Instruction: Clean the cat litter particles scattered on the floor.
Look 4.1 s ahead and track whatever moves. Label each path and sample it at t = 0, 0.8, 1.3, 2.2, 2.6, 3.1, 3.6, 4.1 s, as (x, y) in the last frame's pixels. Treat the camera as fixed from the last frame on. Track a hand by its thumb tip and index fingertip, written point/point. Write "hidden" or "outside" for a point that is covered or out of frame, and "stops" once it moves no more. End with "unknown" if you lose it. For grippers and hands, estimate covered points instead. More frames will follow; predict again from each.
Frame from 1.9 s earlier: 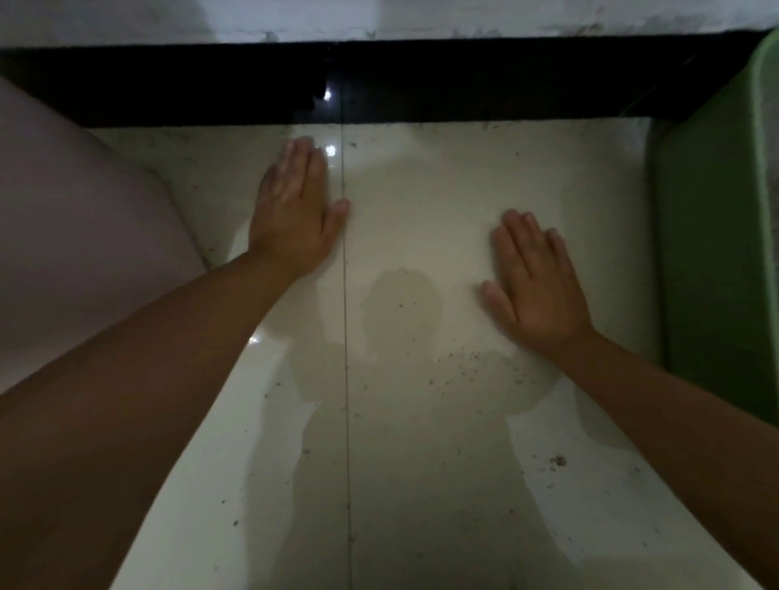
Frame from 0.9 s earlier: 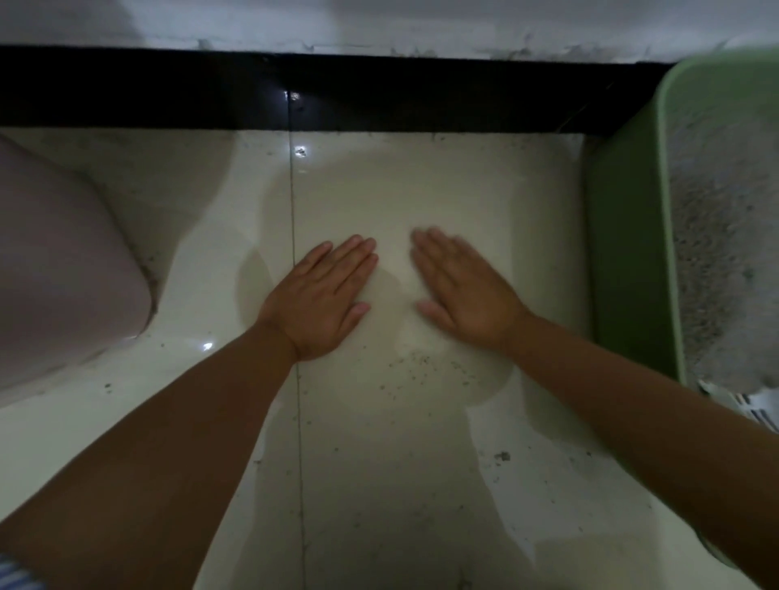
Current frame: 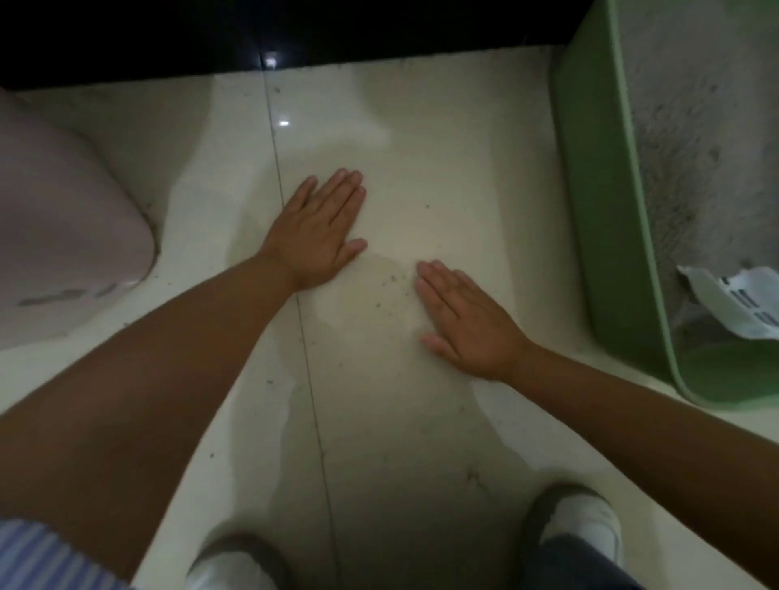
gray cat litter particles: (392, 286) (419, 295) (408, 303) (389, 318) (386, 317) (422, 331) (491, 361) hidden
left hand: (365, 239)/(356, 179) (398, 328)/(374, 293) (295, 356)/(235, 322) (386, 422)/(353, 343) (406, 372)/(356, 286) (427, 329)/(409, 257) (460, 340)/(456, 293) (357, 303)/(329, 264)
right hand: (414, 315)/(425, 279) (477, 357)/(489, 286) (358, 353)/(376, 314) (426, 374)/(441, 307) (397, 349)/(422, 294) (489, 321)/(493, 262) (494, 319)/(496, 264) (385, 326)/(397, 296)

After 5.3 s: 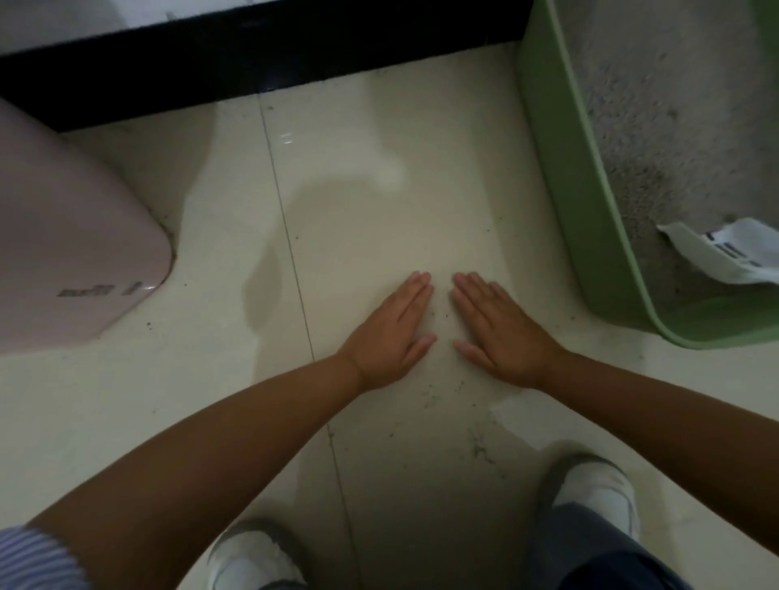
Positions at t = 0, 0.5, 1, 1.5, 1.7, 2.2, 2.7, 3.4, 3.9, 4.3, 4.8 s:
gray cat litter particles: (435, 316) (411, 308) (413, 310) (414, 307) (414, 306) (415, 303) (402, 314) (402, 314) (402, 314) (400, 316) (396, 317)
left hand: (439, 323)/(414, 286) (408, 334)/(401, 285) (389, 332)/(398, 304) (427, 296)/(419, 287) (373, 366)/(380, 342) (348, 375)/(372, 350) (397, 289)/(398, 297) (289, 261)/(285, 266) (307, 202)/(321, 212) (294, 194)/(317, 208) (264, 214)/(306, 235)
right hand: (449, 322)/(459, 286) (475, 306)/(493, 268) (483, 332)/(489, 296) (477, 315)/(491, 303) (486, 330)/(494, 303) (490, 341)/(498, 317) (474, 330)/(475, 296) (380, 306)/(390, 315) (427, 309)/(409, 293) (408, 321)/(385, 298) (412, 316)/(401, 313)

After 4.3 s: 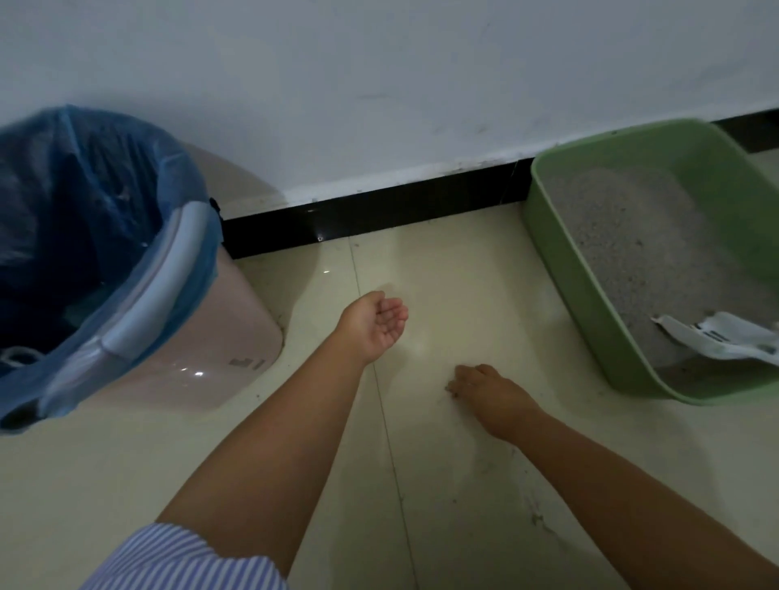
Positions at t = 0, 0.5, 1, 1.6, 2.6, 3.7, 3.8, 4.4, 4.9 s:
gray cat litter particles: (454, 392) (451, 391) (453, 393) (467, 402) hidden (463, 388) (464, 389) (472, 397) (472, 397)
left hand: (385, 297)/(405, 305) (369, 309)/(399, 321) (335, 316)/(365, 322) (363, 320)/(398, 322) (366, 375)/(387, 385) (369, 383)/(406, 405) (364, 380)/(402, 401) (392, 391)/(414, 404) (352, 409)/(355, 420)
right hand: (463, 393)/(442, 376) (466, 390)/(454, 389) (458, 390)/(458, 384) (452, 289)/(448, 292) (454, 390)/(450, 389) (518, 441)/(498, 422) (496, 426)/(483, 411) (465, 369)/(456, 367) (401, 432)/(381, 386)

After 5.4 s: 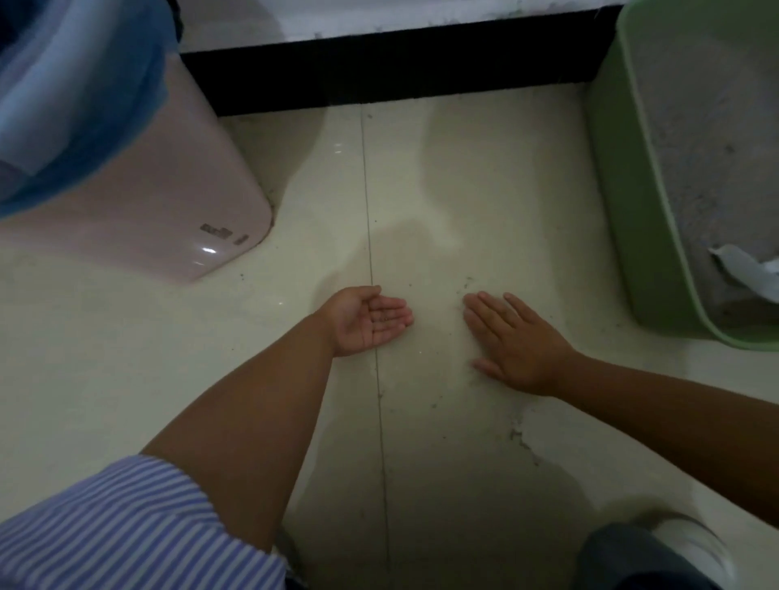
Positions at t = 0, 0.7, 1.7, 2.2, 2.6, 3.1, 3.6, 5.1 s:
gray cat litter particles: hidden hidden hidden (476, 311) (473, 304) (474, 309) (401, 322) (391, 324)
left hand: (382, 293)/(406, 309) (346, 289)/(370, 308) (374, 278)/(400, 295) (395, 291)/(421, 311) (376, 294)/(416, 321) (377, 290)/(420, 311) (395, 298)/(421, 317) (391, 297)/(413, 317)
right hand: (465, 342)/(489, 330) (405, 320)/(402, 281) (450, 338)/(460, 292) (480, 318)/(478, 296) (514, 359)/(502, 340) (496, 292)/(491, 296) (476, 318)/(473, 295) (474, 307)/(477, 301)

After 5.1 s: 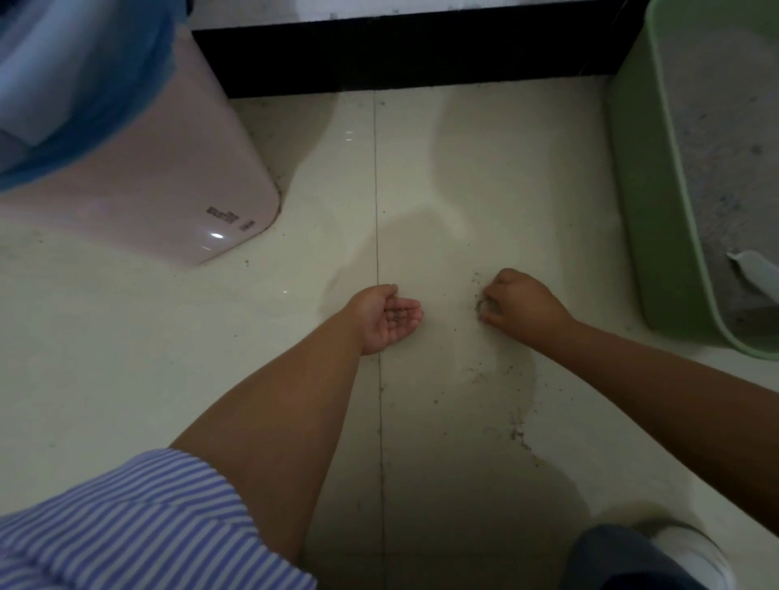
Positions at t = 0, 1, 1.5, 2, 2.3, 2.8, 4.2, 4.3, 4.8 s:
left hand: (397, 291)/(419, 312) (391, 292)/(412, 310) (392, 294)/(414, 312) (373, 281)/(414, 314) (378, 282)/(416, 314) (383, 286)/(422, 313) (393, 287)/(409, 301) stops
right hand: (481, 303)/(484, 297) (501, 315)/(500, 313) (470, 301)/(470, 306) (480, 305)/(481, 297) (497, 333)/(502, 337) (487, 285)/(485, 302) (487, 325)/(496, 327) (484, 314)/(481, 311) (505, 350)/(495, 336)

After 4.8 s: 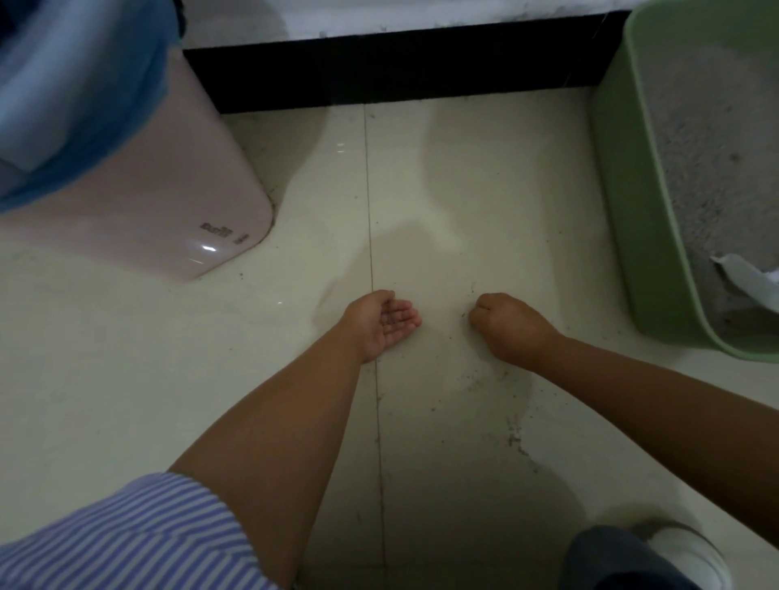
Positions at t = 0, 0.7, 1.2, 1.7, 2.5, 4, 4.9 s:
gray cat litter particles: (392, 319) (390, 321) (410, 316) (396, 320) (393, 321) (382, 336) (404, 313)
left hand: (393, 297)/(411, 310) (391, 298)/(408, 312) (404, 294)/(429, 309) (396, 297)/(414, 309) (392, 300)/(411, 312) (383, 312)/(405, 327) (408, 291)/(424, 303)
right hand: (499, 356)/(490, 343) (534, 366)/(507, 346) (457, 300)/(445, 293) (475, 327)/(488, 334) (528, 355)/(503, 335) (444, 303)/(433, 300) (483, 344)/(501, 324)

